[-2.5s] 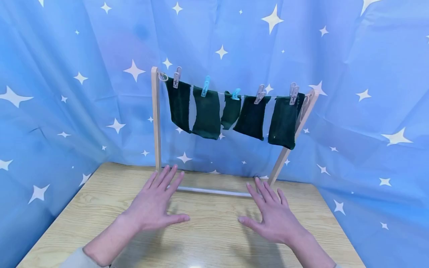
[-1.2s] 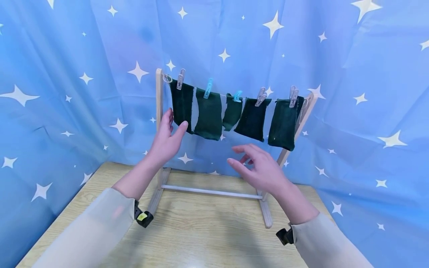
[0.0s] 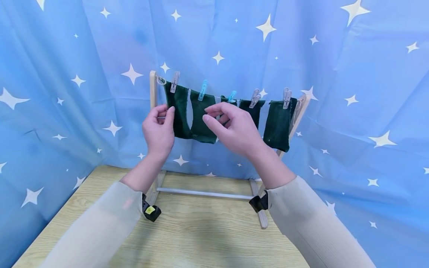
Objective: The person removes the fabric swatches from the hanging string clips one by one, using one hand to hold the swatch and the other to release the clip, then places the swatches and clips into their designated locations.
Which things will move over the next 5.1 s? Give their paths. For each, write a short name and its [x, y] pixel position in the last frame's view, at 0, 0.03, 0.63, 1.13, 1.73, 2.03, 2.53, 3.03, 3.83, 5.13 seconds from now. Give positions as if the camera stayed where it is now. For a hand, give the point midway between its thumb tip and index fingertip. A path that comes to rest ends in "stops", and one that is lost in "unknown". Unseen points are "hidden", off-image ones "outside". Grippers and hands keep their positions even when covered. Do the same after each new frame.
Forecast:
dark green rectangular fabric swatch: [178, 111] [178, 111] [177, 114] [175, 115] [174, 115] [173, 114] [172, 113] [172, 115] [165, 135] [137, 172]
translucent gray clothespin: [175, 82] [175, 82] [175, 82] [172, 88] [171, 89] [174, 87] [176, 88] [184, 84] [234, 126] [278, 180]
left hand: [176, 106] [175, 106] [169, 110] [168, 112] [169, 110] [168, 107] [167, 104] [165, 105] [167, 115] [141, 154]
right hand: [210, 115] [209, 114] [189, 83] [178, 82] [175, 85] [176, 82] [182, 85] [192, 83] [247, 127] [288, 181]

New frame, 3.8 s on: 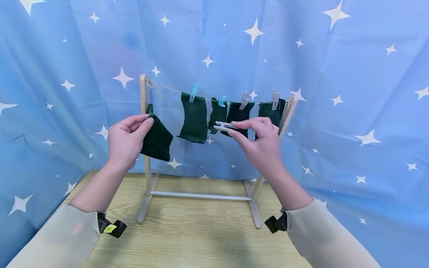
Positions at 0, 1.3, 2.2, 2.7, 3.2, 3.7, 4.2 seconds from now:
dark green rectangular fabric swatch: [156, 138] [129, 176] [111, 190] [104, 201] [103, 202] stops
translucent gray clothespin: [224, 127] [269, 180] [287, 196] [285, 199] [288, 202] [289, 202] [286, 208]
left hand: [158, 118] [133, 157] [115, 174] [104, 190] unknown
right hand: [237, 127] [279, 181] [296, 196] [294, 199] [297, 202] [297, 203] [295, 208]

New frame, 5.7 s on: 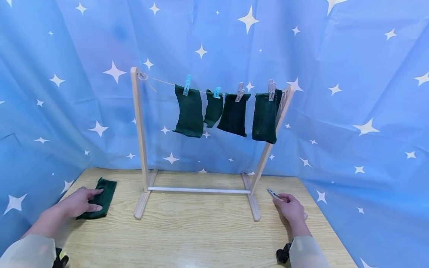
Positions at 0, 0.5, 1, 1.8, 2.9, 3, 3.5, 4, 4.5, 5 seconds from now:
dark green rectangular fabric swatch: [101, 199] [102, 198] [100, 198] [93, 183] stops
left hand: [107, 200] [106, 199] [103, 199] [107, 188] [146, 164] [149, 165] [163, 162] [174, 133] [186, 109] [189, 106]
right hand: [282, 198] [283, 197] [282, 197] [288, 196] [256, 163] [254, 161] [243, 150] [236, 143] [231, 140] [218, 126]

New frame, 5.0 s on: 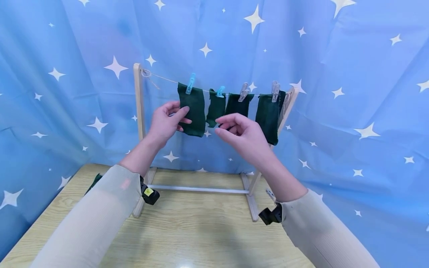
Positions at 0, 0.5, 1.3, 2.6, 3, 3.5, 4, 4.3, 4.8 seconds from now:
green rectangular fabric swatch: [192, 111] [189, 113] [189, 115] [186, 114] [176, 128] [164, 145] [152, 161] [141, 170] [117, 183]
turquoise clothespin: [191, 83] [191, 83] [189, 86] [202, 80] [222, 86] [254, 134] [275, 172] [280, 182] [289, 191]
left hand: [192, 105] [189, 107] [189, 109] [187, 105] [178, 111] [165, 127] [154, 143] [142, 153] [118, 166]
right hand: [222, 126] [200, 98] [192, 83] [209, 78] [232, 86] [266, 134] [285, 173] [291, 182] [300, 191]

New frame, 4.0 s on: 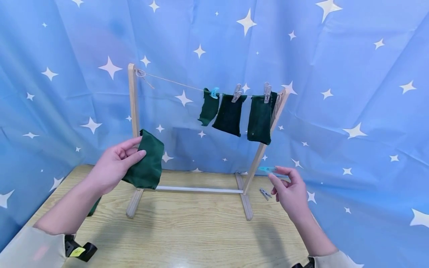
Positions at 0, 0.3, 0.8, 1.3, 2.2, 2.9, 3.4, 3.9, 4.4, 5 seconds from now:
green rectangular fabric swatch: [147, 161] [135, 169] [112, 183] [104, 189] [106, 188] [115, 194] [115, 196] [114, 199] [112, 201] [111, 201]
turquoise clothespin: [267, 170] [273, 181] [282, 189] [281, 198] [276, 195] stops
left hand: [148, 143] [136, 153] [112, 166] [105, 173] [110, 173] [119, 185] [122, 193] [127, 197] [129, 188] [128, 187]
right hand: [277, 171] [283, 180] [292, 189] [291, 197] [285, 198] stops

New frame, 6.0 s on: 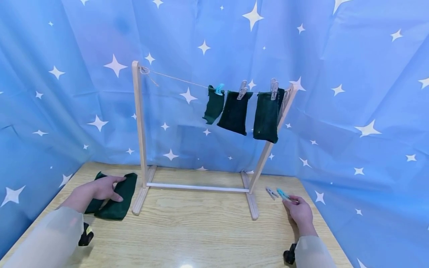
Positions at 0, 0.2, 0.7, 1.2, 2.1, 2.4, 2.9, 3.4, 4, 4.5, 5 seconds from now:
small ragged green fabric swatch: [214, 105] [214, 105] [214, 105] [214, 105] [214, 105] [214, 105] [213, 107] [214, 108] [211, 111] [209, 113] [192, 138]
turquoise clothespin: [220, 89] [220, 89] [220, 89] [220, 89] [220, 89] [220, 89] [220, 89] [222, 91] [221, 90] [226, 88] [241, 124]
left hand: [129, 189] [129, 186] [132, 176] [152, 168] [201, 120] [206, 105] [215, 100] [221, 100] [217, 103] [216, 107] [200, 126]
right hand: [293, 199] [293, 199] [298, 196] [291, 172] [245, 116] [230, 99] [223, 89] [222, 88] [226, 88] [232, 87] [249, 125]

